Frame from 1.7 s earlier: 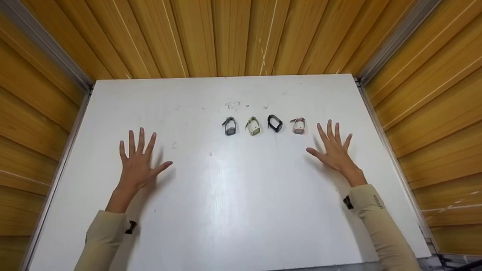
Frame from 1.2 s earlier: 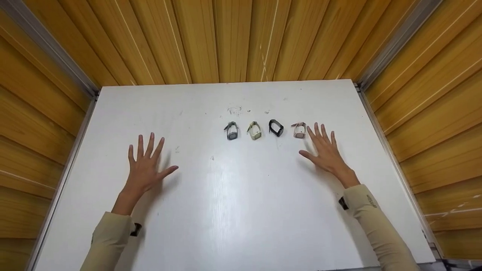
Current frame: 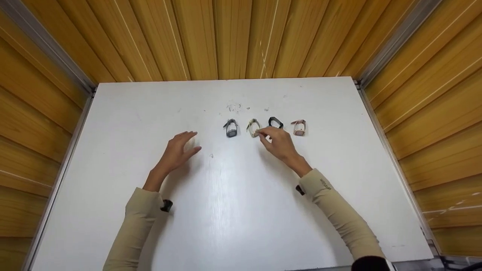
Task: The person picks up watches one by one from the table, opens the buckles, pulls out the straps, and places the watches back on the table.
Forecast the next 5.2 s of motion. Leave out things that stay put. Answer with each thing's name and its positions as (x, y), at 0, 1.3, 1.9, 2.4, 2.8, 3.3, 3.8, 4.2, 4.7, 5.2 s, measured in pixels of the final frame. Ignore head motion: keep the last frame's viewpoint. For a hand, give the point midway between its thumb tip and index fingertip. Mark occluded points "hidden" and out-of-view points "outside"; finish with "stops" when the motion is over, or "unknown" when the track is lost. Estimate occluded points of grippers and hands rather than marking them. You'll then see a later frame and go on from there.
blue-gray watch: (231, 129) (231, 129) (232, 130) (232, 129) (235, 130) (239, 134) (241, 144) (240, 148) stops
left hand: (203, 144) (228, 136) (231, 136) (232, 134) (235, 135) (239, 139) (241, 147) (241, 150) (248, 150) (249, 151)
right hand: (262, 136) (236, 134) (240, 134) (239, 134) (243, 136) (249, 139) (252, 138) (251, 146) (253, 149) (252, 151)

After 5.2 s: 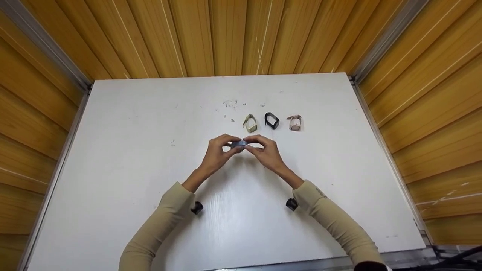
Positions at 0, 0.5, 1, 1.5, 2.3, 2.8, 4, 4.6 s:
left hand: (246, 146) (245, 150) (244, 149) (244, 151) (242, 152) (241, 153) stops

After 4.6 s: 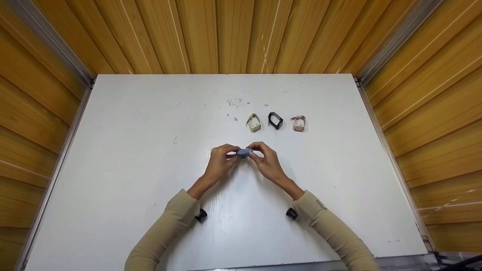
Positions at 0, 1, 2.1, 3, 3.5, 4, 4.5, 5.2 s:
right hand: (253, 153) (252, 152) (251, 153) (255, 150) (258, 148) (263, 143) (261, 144) (257, 149)

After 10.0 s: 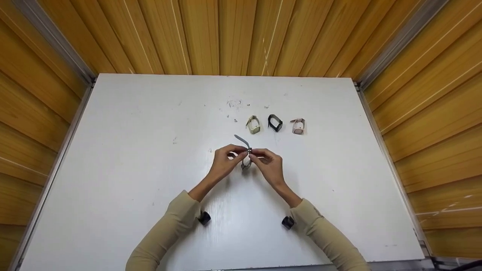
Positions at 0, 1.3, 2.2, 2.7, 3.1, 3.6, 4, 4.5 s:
blue-gray watch: (246, 155) (248, 155) (248, 158) (249, 158) (243, 154) (216, 143) (200, 136) (197, 135)
left hand: (251, 153) (252, 151) (242, 143) (238, 146) (231, 144) (202, 135) (187, 129) (187, 128)
right hand: (255, 156) (257, 158) (260, 157) (264, 156) (262, 149) (232, 136) (213, 128) (210, 126)

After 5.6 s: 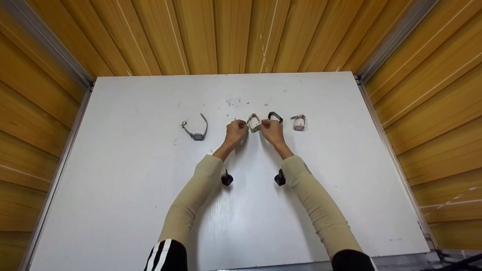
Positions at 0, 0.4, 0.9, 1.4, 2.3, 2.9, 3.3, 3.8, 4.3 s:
cream watch: (254, 123) (254, 126) (247, 131) (243, 146) (245, 145) (250, 145) (252, 146) stops
left hand: (251, 127) (253, 129) (248, 134) (244, 148) (253, 146) (254, 148) (256, 148) stops
right hand: (265, 125) (264, 126) (257, 129) (253, 144) (255, 145) (259, 147) (261, 147) (263, 148) (262, 151)

